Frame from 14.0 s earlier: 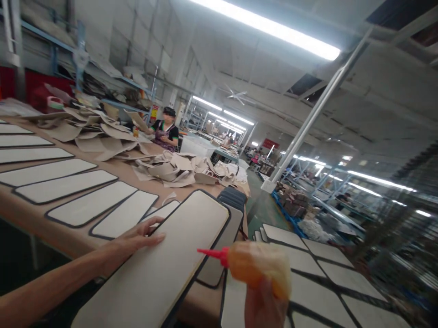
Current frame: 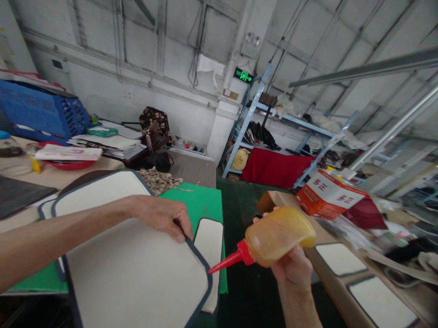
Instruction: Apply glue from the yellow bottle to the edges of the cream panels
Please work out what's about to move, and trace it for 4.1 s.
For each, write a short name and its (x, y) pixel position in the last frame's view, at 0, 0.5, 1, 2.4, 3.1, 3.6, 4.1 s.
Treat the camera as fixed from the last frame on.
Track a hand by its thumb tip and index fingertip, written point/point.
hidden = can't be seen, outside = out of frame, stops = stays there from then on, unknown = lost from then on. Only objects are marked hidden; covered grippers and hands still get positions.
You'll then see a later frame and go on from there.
yellow glue bottle with red nozzle: (275, 237) (273, 237) (272, 234) (260, 242) (268, 246) (273, 242) (259, 232)
cream panel with dark edging: (127, 260) (119, 264) (112, 260) (118, 263) (106, 255) (119, 257) hidden
left hand: (186, 244)/(185, 261) (185, 247)/(187, 258) (181, 238)/(180, 248) (171, 216)/(172, 222) (167, 208)/(168, 214) (166, 198)/(169, 204) unknown
right hand: (292, 236)/(279, 212) (288, 238)/(280, 212) (289, 237)/(278, 212) (279, 249)/(270, 220) (284, 254)/(278, 224) (286, 252)/(283, 228) (270, 241)/(274, 223)

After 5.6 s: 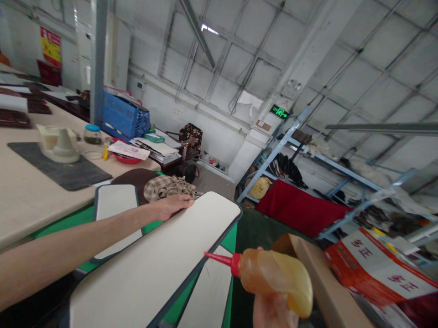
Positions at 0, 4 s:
cream panel with dark edging: (157, 262) (186, 214)
left hand: (201, 205)/(192, 205) (180, 179)/(182, 182)

